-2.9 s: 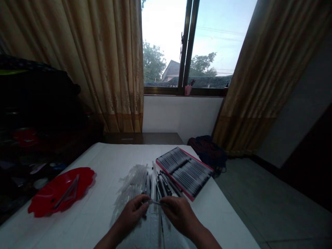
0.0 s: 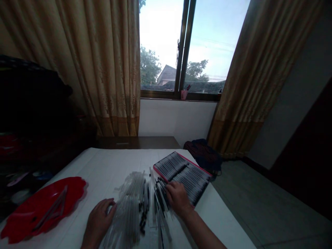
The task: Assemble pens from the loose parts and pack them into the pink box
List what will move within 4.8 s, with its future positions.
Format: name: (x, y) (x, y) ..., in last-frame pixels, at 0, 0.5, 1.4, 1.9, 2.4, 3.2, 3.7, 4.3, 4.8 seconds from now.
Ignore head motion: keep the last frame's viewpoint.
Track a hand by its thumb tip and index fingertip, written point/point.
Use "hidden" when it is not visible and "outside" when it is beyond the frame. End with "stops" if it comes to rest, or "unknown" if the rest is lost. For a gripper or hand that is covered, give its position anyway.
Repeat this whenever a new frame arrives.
clear pen barrel: hidden hidden (179, 207) (184, 204) (182, 204) (187, 202) (188, 203) (180, 201) (189, 202)
thin black pen refill: hidden hidden hidden hidden (149, 189) (167, 211) (169, 211) hidden hidden
left hand: (115, 204)/(115, 205) (115, 205)/(115, 206) (116, 198)/(117, 193) (156, 206)/(155, 203) (156, 196)/(153, 195) (162, 216)/(165, 215) (163, 216)/(167, 215) (170, 201)/(172, 197) (155, 200)/(159, 189)
right hand: (168, 190)/(165, 189) (145, 203)/(149, 202) (178, 206)/(177, 211) (180, 206)/(178, 209) (180, 205)/(179, 209) (185, 202)/(182, 206) (185, 203)/(182, 206) (173, 215)/(174, 215) (189, 202)/(184, 204)

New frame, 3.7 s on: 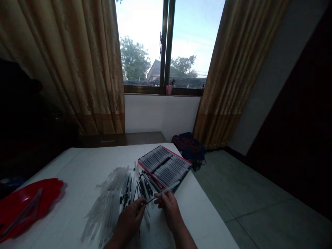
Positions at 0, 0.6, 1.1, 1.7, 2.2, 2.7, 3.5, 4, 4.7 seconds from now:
left hand: (143, 206)/(147, 205) (150, 191)/(153, 187) (135, 192)/(141, 181) (143, 188)/(145, 184) (152, 192)/(153, 192) (152, 192)/(154, 194) (155, 201)/(156, 198) (155, 199)/(155, 198) (152, 203)/(156, 200)
right hand: (163, 191)/(161, 195) (151, 203)/(153, 203) (167, 190)/(163, 192) (168, 190)/(166, 190) (168, 191)/(167, 190) (167, 192)/(166, 192) (160, 196)/(159, 196) (159, 198)/(158, 197) (157, 198)/(158, 203)

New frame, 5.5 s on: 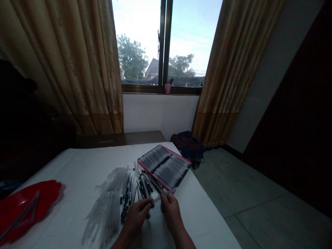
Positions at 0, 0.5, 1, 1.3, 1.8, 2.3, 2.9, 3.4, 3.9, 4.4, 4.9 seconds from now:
clear pen barrel: (163, 196) (163, 196) (163, 194) (164, 196) (165, 196) (165, 195) (165, 196) (163, 198) (162, 199) (157, 202) (155, 203)
left hand: (152, 203)/(154, 200) (151, 203)/(153, 201) (153, 202)/(154, 200) (153, 202)/(154, 200) (155, 204)/(156, 201) (154, 203)/(156, 210) (95, 189)/(101, 184) (105, 185)/(108, 181) (143, 190)/(144, 187) (142, 194)/(146, 194) (135, 198)/(142, 195)
right hand: (162, 193)/(162, 199) (165, 192)/(163, 195) (166, 192)/(164, 191) (166, 192)/(164, 194) (167, 192)/(165, 197) (166, 192)/(165, 193) (167, 193)/(164, 190) (163, 195)/(160, 191) (158, 198)/(155, 199) (152, 202)/(154, 212) (151, 204)/(152, 214)

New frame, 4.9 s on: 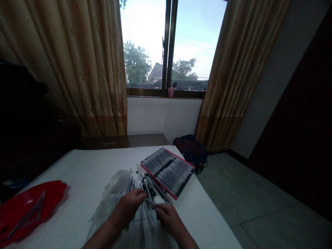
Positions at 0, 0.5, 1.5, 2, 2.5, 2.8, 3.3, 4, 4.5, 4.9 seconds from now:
clear pen barrel: (159, 207) (158, 207) (152, 216) (163, 197) (179, 170) (177, 170) (176, 172) hidden hidden hidden
left hand: (138, 201)/(146, 199) (138, 202)/(145, 199) (142, 213)/(145, 217) (132, 200)/(140, 189) (88, 200)/(92, 197) stops
right hand: (154, 208)/(155, 218) (155, 209)/(154, 219) (152, 217)/(154, 228) (163, 197)/(160, 198) (176, 170)/(177, 169) (174, 171)/(176, 169) (173, 174)/(175, 171) (157, 183)/(153, 182) (146, 196)/(146, 195) (143, 194)/(144, 192)

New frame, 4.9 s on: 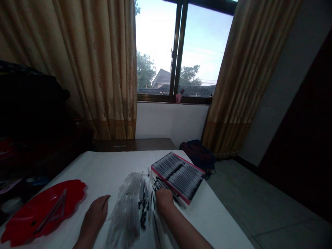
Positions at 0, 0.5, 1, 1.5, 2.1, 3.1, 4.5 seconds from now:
clear pen barrel: hidden (161, 190) (173, 197) (173, 198) (173, 198) (175, 198) (168, 201)
thin black pen refill: hidden hidden hidden hidden (146, 184) (159, 201) (160, 197)
left hand: (105, 201)/(109, 197) (105, 201)/(110, 197) (107, 195)/(110, 193) (143, 190)/(140, 190) (146, 189)/(143, 186) (156, 210)/(157, 204) (157, 203)/(159, 199)
right hand: (156, 196)/(157, 195) (163, 194)/(161, 194) (176, 203)/(173, 197) (176, 204)/(172, 199) (176, 204)/(171, 198) (184, 189)/(180, 200) (172, 210)/(165, 207)

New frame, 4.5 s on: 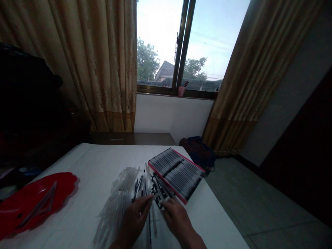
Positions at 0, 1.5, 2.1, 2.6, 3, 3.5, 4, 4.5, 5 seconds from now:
clear pen barrel: (162, 201) (167, 202) (166, 206) stops
left hand: (151, 203)/(153, 198) (158, 211)/(163, 205) (156, 212)/(162, 207) (157, 212)/(163, 207) (156, 211)/(164, 209) (155, 211)/(161, 206) stops
right hand: (166, 210)/(160, 206) (169, 205)/(168, 200) (169, 202)/(172, 217) (169, 203)/(172, 217) (168, 205)/(172, 221) (169, 209)/(168, 212) stops

